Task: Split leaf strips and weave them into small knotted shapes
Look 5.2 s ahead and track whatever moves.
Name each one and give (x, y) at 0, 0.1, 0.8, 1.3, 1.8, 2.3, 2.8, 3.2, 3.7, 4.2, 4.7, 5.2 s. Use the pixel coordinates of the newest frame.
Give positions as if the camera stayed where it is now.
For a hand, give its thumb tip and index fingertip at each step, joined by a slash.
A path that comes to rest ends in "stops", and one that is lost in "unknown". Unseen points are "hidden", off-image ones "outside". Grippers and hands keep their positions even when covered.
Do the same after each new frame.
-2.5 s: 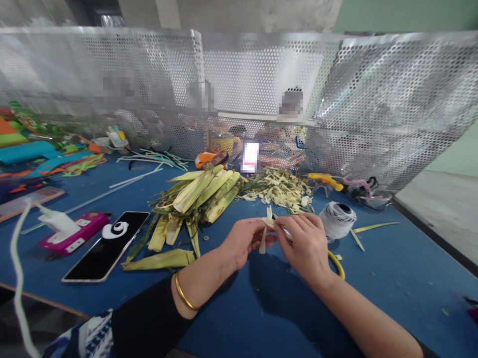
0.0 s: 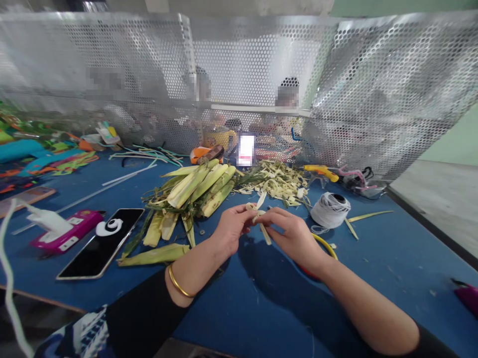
pale knotted leaf strip: (258, 214) (260, 216) (268, 219) (268, 218) (267, 218) (268, 217) (264, 213) (266, 217) (265, 217) (266, 219) (268, 224) (268, 226)
left hand: (262, 213)/(259, 208) (264, 214)/(262, 209) (275, 224)/(275, 225) (275, 226)/(272, 231) (272, 224)/(271, 223) (273, 222)/(271, 219) (268, 216)/(267, 214) (268, 221)/(268, 220) (267, 221)/(266, 219) (266, 223)/(267, 222) (267, 227)/(270, 218) (265, 229)/(263, 224)
right hand: (267, 224)/(255, 225) (266, 223)/(257, 224) (272, 217)/(274, 222) (271, 215)/(274, 222) (270, 217)/(275, 226) (268, 215)/(276, 227) (272, 212)/(268, 214) (271, 215)/(272, 217) (271, 216)/(273, 218) (269, 219)/(270, 223) (272, 223)/(272, 221) (268, 223)/(267, 222)

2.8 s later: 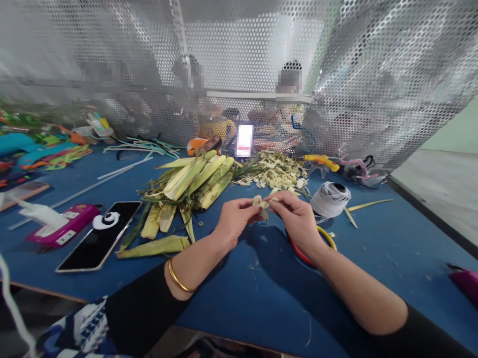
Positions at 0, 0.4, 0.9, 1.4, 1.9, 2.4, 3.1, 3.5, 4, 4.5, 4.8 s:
pale knotted leaf strip: (262, 204) (264, 208) (263, 207) (265, 210) (266, 214) (266, 217) (267, 222) (270, 224) (272, 226) (271, 222) (269, 217)
left hand: (266, 206)/(265, 204) (267, 212)/(266, 210) (265, 211)/(265, 209) (265, 214)/(266, 213) (265, 217)/(268, 209) (263, 220)/(262, 214) (262, 224)/(262, 218) (268, 229)/(270, 231) (287, 229)/(274, 233) (281, 229)/(272, 235) (278, 221)/(269, 229)
right hand: (270, 202)/(267, 204) (269, 205)/(270, 208) (269, 206)/(271, 208) (267, 210)/(268, 214) (271, 214)/(270, 212) (266, 213)/(266, 213) (265, 214)/(268, 220) (270, 211)/(271, 216) (269, 207)/(271, 214) (267, 205)/(268, 211) (269, 203)/(274, 212)

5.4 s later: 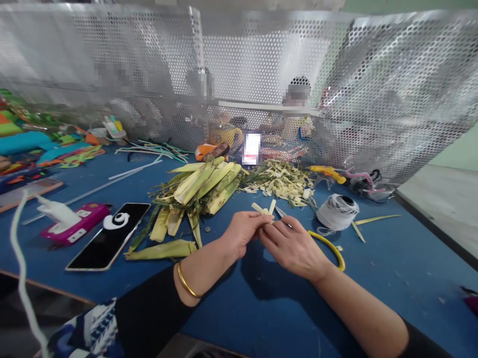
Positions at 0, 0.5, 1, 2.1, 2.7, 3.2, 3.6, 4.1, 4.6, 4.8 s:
pale knotted leaf strip: (268, 215) (263, 214) (264, 214) (277, 228) (279, 234) (268, 208) (268, 209) (267, 210) (267, 213) (274, 219)
left hand: (279, 218)/(271, 223) (272, 210)/(266, 217) (273, 213)/(269, 220) (284, 228)/(277, 236) (288, 238)/(275, 248) (278, 211)/(277, 214) (278, 216)/(274, 210) (271, 215)/(274, 210) (273, 215)/(272, 218) (279, 215)/(279, 225)
right hand: (264, 238)/(260, 235) (265, 240)/(261, 242) (270, 219)/(278, 233) (279, 210)/(285, 218) (273, 218)/(277, 225) (279, 213)/(281, 225) (266, 225)/(270, 242) (276, 209)/(277, 216) (278, 214)/(280, 222) (277, 211)/(276, 222)

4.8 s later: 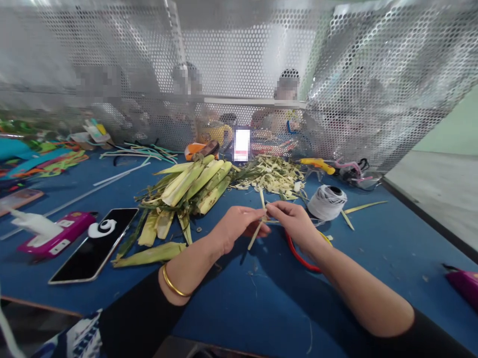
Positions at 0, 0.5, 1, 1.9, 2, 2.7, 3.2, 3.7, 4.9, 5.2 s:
pale knotted leaf strip: (264, 215) (268, 222) (256, 204) (255, 205) (256, 205) (261, 210) (267, 221) (258, 205) (260, 207) (257, 209)
left hand: (268, 210)/(269, 221) (273, 223)/(272, 228) (262, 207)/(260, 206) (257, 203)/(256, 203) (258, 204)/(256, 202) (263, 204)/(265, 210) (274, 219)/(271, 225) (263, 210)/(261, 202) (262, 208)/(264, 206) (262, 208)/(260, 214)
right hand: (266, 207)/(266, 217) (268, 208)/(271, 216) (259, 216)/(266, 230) (266, 205)/(272, 225) (263, 210)/(269, 226) (267, 203)/(267, 213) (266, 208)/(271, 216) (268, 209)/(270, 218) (264, 217)/(264, 226) (262, 218)/(264, 231)

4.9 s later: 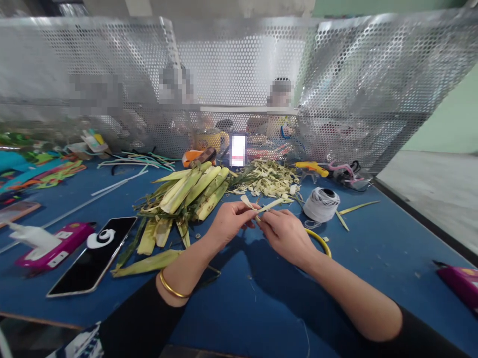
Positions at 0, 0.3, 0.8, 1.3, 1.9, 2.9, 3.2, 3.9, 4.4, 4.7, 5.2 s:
pale knotted leaf strip: (257, 212) (255, 213) (252, 211) (252, 227) (251, 229) (253, 233) (253, 236) (259, 244) (258, 244) stops
left hand: (259, 213)/(262, 210) (259, 212)/(258, 218) (256, 209)/(257, 212) (266, 222)/(258, 228) (254, 228)/(256, 226) (251, 236)/(257, 227) (253, 238)/(257, 231) (256, 249)/(264, 242) stops
right hand: (262, 221)/(262, 230) (260, 222)/(262, 235) (271, 218)/(266, 217) (265, 236)/(262, 238) (294, 184)/(290, 185) (291, 190)/(289, 192) (292, 200)/(291, 202) (256, 194)/(252, 193) (276, 177)/(276, 180) (262, 179)/(260, 182) (256, 190)/(259, 189)

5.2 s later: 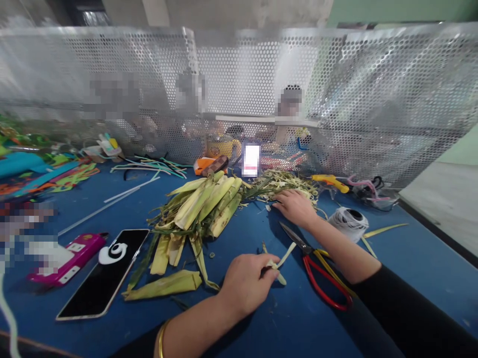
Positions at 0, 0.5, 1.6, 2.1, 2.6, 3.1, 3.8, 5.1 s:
pale knotted leaf strip: (276, 266) (266, 246) (285, 242) stops
long tapered green husk: (166, 285) (166, 285) (166, 285) (179, 286) (194, 269) (285, 231) (268, 259) (240, 279)
left hand: (277, 272)/(281, 263) (269, 249)/(272, 244) (189, 211)/(192, 204) (175, 287)/(177, 277) (187, 275)/(182, 277) (285, 236)/(277, 235) (216, 199)/(219, 197) unknown
right hand: (273, 204)/(275, 202) (293, 235)/(288, 244) (297, 255)/(295, 244) (288, 266)/(286, 255) (288, 266)/(283, 258) (288, 241)/(282, 231) (281, 267)/(270, 270) (281, 215)/(275, 212)

